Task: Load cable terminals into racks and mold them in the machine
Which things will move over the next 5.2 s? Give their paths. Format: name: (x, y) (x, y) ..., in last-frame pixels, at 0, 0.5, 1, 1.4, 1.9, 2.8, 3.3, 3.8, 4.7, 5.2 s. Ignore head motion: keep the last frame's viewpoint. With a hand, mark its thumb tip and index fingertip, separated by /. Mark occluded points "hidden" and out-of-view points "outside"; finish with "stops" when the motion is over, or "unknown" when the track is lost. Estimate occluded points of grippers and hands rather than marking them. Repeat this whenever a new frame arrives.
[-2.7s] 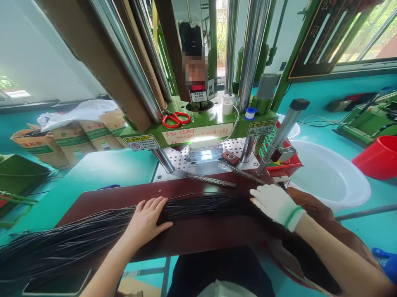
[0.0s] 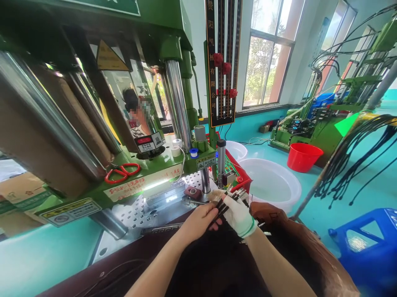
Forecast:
first bunch of black cables with metal terminals: (222, 209) (213, 258) (194, 243) (157, 244) (181, 225) (188, 221) (188, 222) (185, 222) (181, 231) (183, 228)
long metal terminal rack: (169, 227) (169, 227) (169, 227) (172, 228) (189, 209) (191, 204) (187, 203) (188, 207) (190, 206) (185, 209)
left hand: (220, 210)/(219, 218) (218, 249)/(223, 259) (196, 234)/(202, 240) (159, 233)/(167, 238) (189, 217)/(189, 225) (195, 215)/(192, 223) (195, 216)/(192, 225) unknown
right hand: (222, 194)/(216, 191) (210, 219)/(196, 213) (190, 219)/(181, 216) (193, 231)/(188, 227) (198, 208)/(195, 212) (200, 208)/(196, 202) (199, 211)/(196, 204) (199, 210)/(196, 204) (200, 209)/(196, 204) (197, 212)/(193, 208)

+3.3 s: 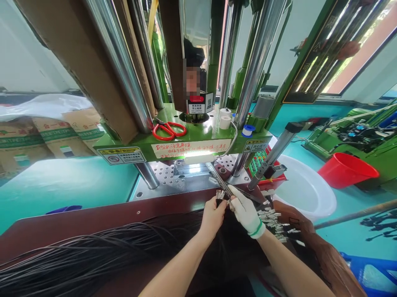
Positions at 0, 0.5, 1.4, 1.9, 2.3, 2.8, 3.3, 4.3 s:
first bunch of black cables with metal terminals: (220, 201) (216, 200) (212, 208) (213, 205) (211, 208) (212, 208) (212, 209) (215, 210)
long metal terminal rack: (223, 184) (224, 188) (226, 188) (220, 189) (218, 187) (215, 186) (217, 186) (217, 189)

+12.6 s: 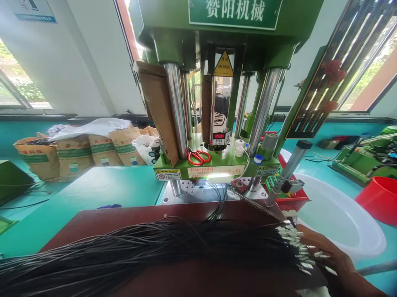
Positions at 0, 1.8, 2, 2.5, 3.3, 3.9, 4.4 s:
second bunch of black cables with metal terminals: hidden hidden hidden (232, 224) (241, 232) (302, 249) (303, 241)

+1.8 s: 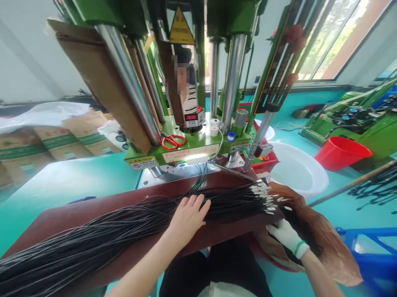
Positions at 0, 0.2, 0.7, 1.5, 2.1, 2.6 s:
second bunch of black cables with metal terminals: hidden hidden (213, 191) (219, 195) (267, 197) (268, 191)
left hand: (203, 219)/(211, 202) (198, 213)/(207, 210) (214, 197)/(211, 192) (216, 200)/(216, 199) (265, 204)/(258, 206) (262, 195)/(259, 194)
right hand: (268, 222)/(266, 213) (268, 229)/(265, 217) (268, 227)/(268, 219) (272, 240)/(243, 201) (289, 189)/(277, 179) (299, 179)/(292, 175)

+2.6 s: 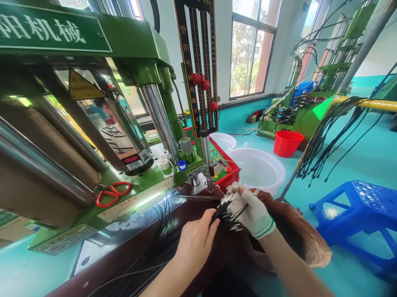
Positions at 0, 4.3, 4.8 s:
second bunch of black cables with metal terminals: (221, 212) (243, 239) (239, 247)
right hand: (242, 189)/(236, 187) (249, 224)/(243, 228) (242, 231)/(235, 235)

